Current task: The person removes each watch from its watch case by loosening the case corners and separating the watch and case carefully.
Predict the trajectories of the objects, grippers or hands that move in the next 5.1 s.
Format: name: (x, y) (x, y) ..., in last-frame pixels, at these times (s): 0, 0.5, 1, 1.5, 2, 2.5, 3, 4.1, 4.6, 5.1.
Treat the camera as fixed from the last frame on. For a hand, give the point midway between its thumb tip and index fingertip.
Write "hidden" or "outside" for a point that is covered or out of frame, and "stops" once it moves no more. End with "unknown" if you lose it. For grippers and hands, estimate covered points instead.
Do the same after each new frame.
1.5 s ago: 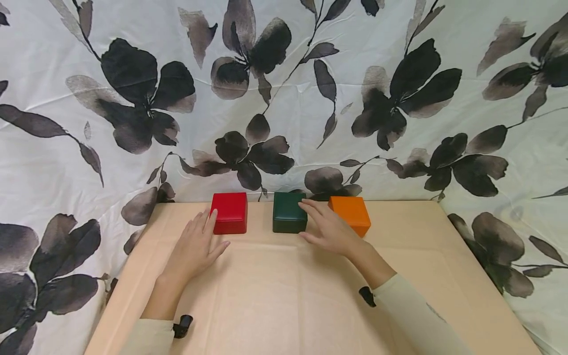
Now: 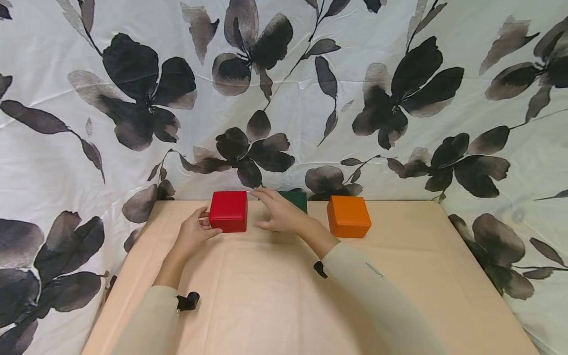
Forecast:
right hand: (259, 209) (245, 208) (244, 213) (244, 215) (245, 215) (243, 215) (242, 211) (241, 205) (241, 201) (241, 196)

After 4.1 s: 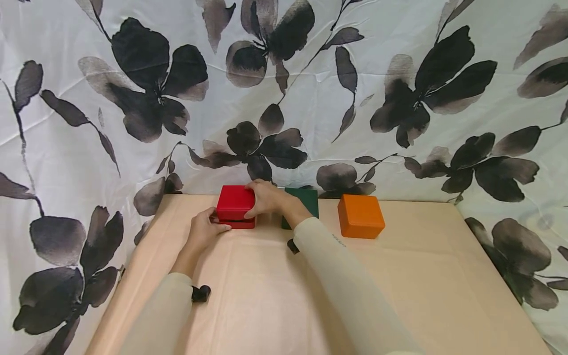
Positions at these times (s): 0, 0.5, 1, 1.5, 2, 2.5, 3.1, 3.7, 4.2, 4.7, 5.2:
left hand: (233, 220) (233, 219) (233, 219) (233, 221) (233, 222) (233, 222) (233, 220) (232, 214) (235, 207) (240, 206) (241, 209)
right hand: (251, 202) (250, 198) (250, 193) (251, 183) (255, 173) (258, 172) (262, 174) (265, 178) (260, 191) (256, 203) (258, 208)

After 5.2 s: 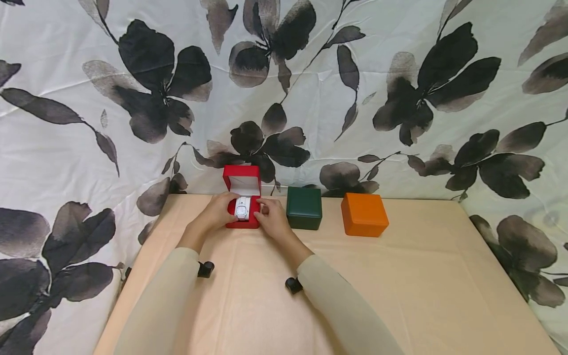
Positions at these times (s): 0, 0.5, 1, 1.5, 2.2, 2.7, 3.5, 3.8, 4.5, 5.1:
white wristwatch: (241, 210) (241, 210) (242, 210) (242, 210) (242, 207) (241, 203) (246, 203) (249, 204) (261, 205) (281, 212)
white watch cushion: (242, 207) (242, 207) (243, 207) (243, 206) (243, 204) (242, 201) (246, 198) (250, 199) (262, 198) (281, 205)
left hand: (245, 208) (245, 207) (246, 208) (245, 208) (244, 204) (244, 202) (249, 200) (252, 200) (264, 200) (285, 206)
right hand: (262, 207) (260, 208) (260, 207) (260, 208) (260, 207) (260, 208) (261, 207) (260, 208) (281, 208) (308, 209)

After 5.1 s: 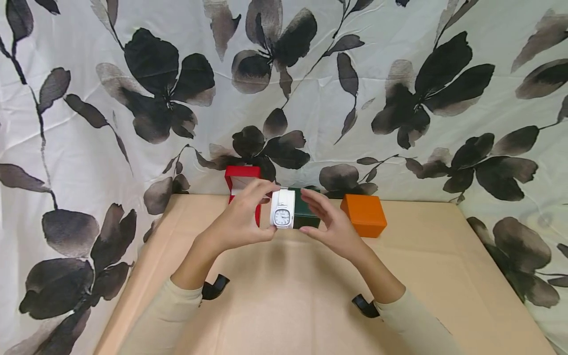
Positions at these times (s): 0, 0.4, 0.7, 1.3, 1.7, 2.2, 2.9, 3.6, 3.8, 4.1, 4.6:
white wristwatch: (282, 215) (298, 225) (307, 230) (315, 235) stops
white watch cushion: (282, 208) (297, 217) (305, 221) (311, 227) (311, 228) (311, 228) (313, 232) (309, 232) stops
left hand: (285, 209) (299, 219) (308, 224) (314, 229) (313, 231) (313, 229) (316, 234) (312, 235) stops
right hand: (308, 212) (315, 219) (317, 225) (319, 230) (317, 232) (315, 230) (317, 235) stops

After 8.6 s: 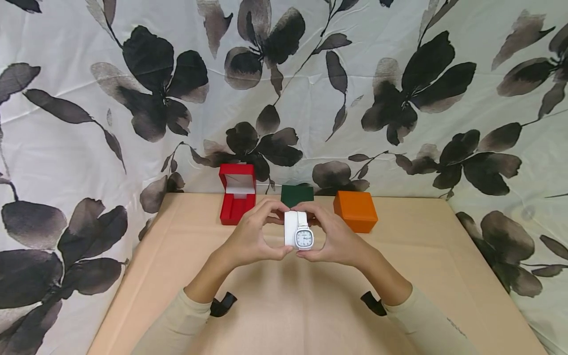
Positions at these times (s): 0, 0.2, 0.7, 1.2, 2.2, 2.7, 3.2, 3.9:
white watch cushion: (293, 228) (293, 228) (293, 231) (294, 231) (293, 230) (294, 230) (293, 230) (280, 218)
left hand: (296, 230) (296, 230) (297, 233) (298, 233) (296, 231) (297, 231) (296, 231) (280, 220)

